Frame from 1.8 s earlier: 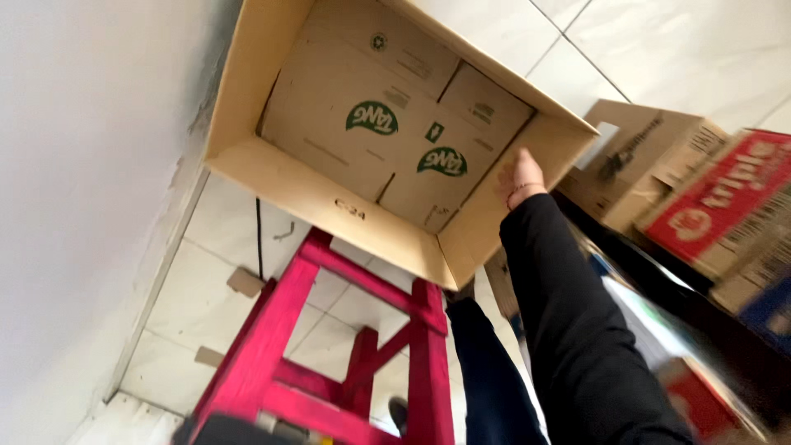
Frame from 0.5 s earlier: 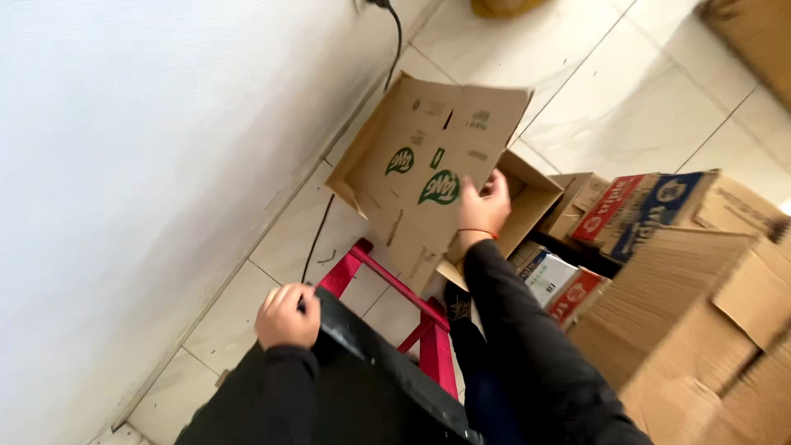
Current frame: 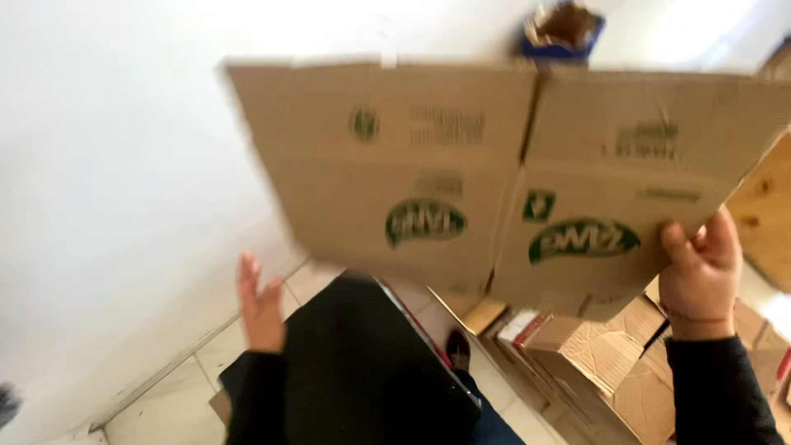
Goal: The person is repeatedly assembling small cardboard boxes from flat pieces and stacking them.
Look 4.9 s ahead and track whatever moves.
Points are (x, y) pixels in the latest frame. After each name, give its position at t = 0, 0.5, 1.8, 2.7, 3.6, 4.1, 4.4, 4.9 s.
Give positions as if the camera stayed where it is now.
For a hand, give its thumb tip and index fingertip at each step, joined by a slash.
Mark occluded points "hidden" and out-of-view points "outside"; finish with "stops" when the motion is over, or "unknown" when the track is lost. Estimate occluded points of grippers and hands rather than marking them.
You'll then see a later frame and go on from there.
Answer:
brown Tang cardboard box: (494, 185) (322, 411) (341, 422) outside (322, 419) (324, 388) (326, 392) (331, 373)
left hand: (278, 281)/(250, 256) outside outside outside outside (291, 390)/(231, 409) (281, 399)/(227, 408) (269, 416)/(208, 418)
right hand: (660, 228)/(679, 198) (455, 321)/(446, 296) (377, 372)/(363, 299) (419, 417)/(412, 396) (423, 403)/(395, 401) (396, 416)/(379, 403) (360, 376)/(352, 336) (344, 286)/(347, 266)

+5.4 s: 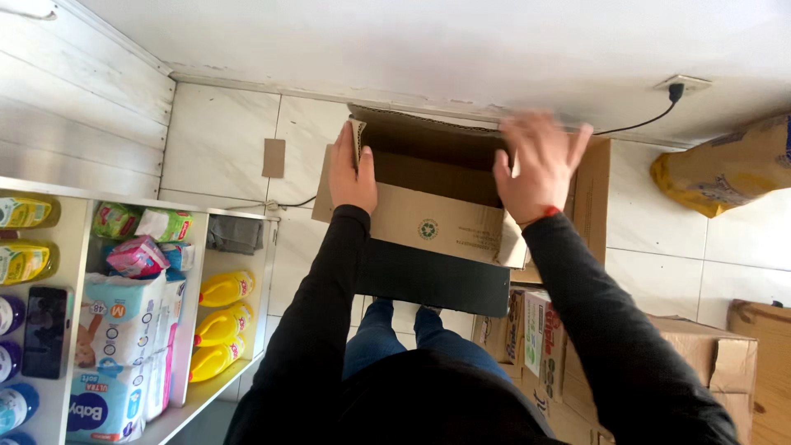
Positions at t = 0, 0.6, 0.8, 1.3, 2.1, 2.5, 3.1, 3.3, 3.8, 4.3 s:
brown Tang cardboard box: (426, 192) (434, 185) (437, 188) (443, 200) (444, 146) (447, 192) (444, 199) (444, 201) (444, 191) (445, 187)
left hand: (365, 149)/(348, 122) (373, 156)/(374, 132) (392, 162)/(393, 141) (389, 162)/(366, 119) (314, 160)/(328, 156) (352, 246)/(327, 211) (356, 219)/(359, 192) (347, 217)/(356, 201) (344, 217)/(356, 206) (369, 233)/(355, 215)
right hand: (501, 152)/(510, 126) (477, 196)/(471, 191) (467, 203)/(467, 187) (488, 215)/(504, 186) (545, 246)/(548, 199) (521, 284)/(525, 265) (547, 211)/(540, 186) (549, 191)/(541, 169) (539, 147)/(537, 128) (532, 152)/(532, 130)

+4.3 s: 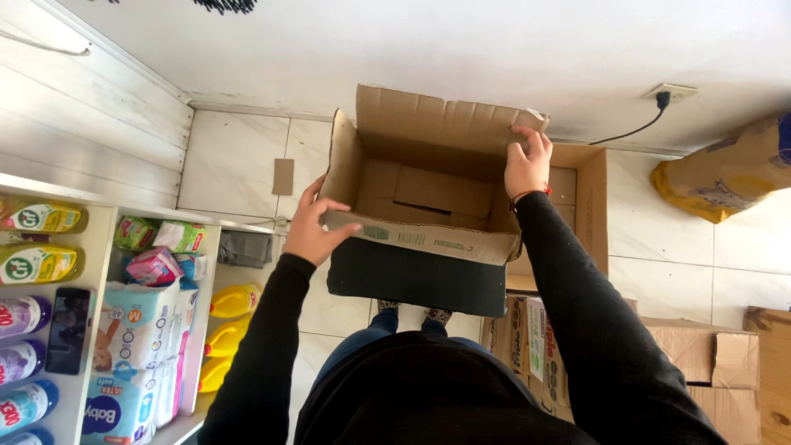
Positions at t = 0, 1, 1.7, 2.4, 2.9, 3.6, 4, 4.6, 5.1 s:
brown Tang cardboard box: (430, 183) (416, 189) (436, 196) (431, 198) (437, 197) stops
left hand: (359, 224)/(347, 209) (351, 215)/(331, 195) (350, 223)/(343, 194) (332, 160)/(364, 124) (344, 168)/(367, 140) (340, 169)/(373, 152) (361, 174)/(401, 111) (468, 178)/(493, 164) (473, 146)/(500, 158)
right hand: (512, 151)/(511, 130) (481, 164)/(498, 145) (497, 231)/(538, 196) (490, 231)/(511, 178) (488, 231)/(504, 190) (489, 231)/(494, 196) (492, 232)/(494, 196) (472, 192)/(517, 190) (505, 195)/(524, 169)

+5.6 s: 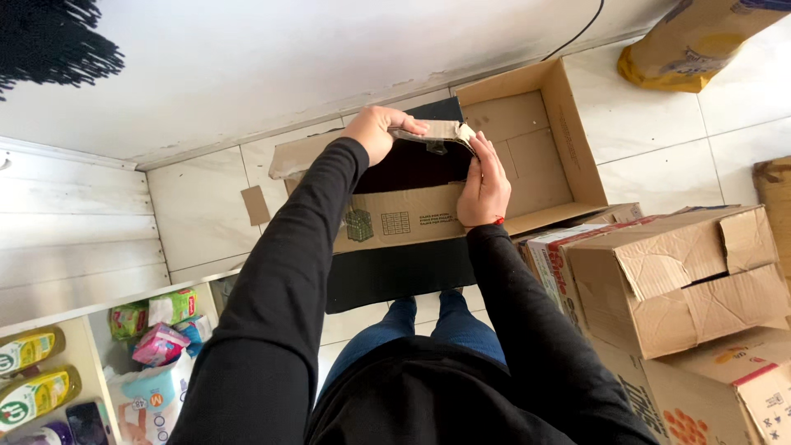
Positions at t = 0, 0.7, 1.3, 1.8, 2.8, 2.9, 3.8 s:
brown Tang cardboard box: (388, 185) (389, 198) (392, 207) (406, 220) outside outside outside
left hand: (405, 133)/(428, 131) (387, 192)/(374, 153) (328, 196)/(296, 188) (332, 197)/(324, 196) outside/(667, 354) (710, 442)/(673, 376) (639, 373)/(605, 309)
right hand: (476, 159)/(470, 139) (428, 174)/(435, 145) (467, 181)/(475, 180) (493, 237)/(507, 222) outside outside outside

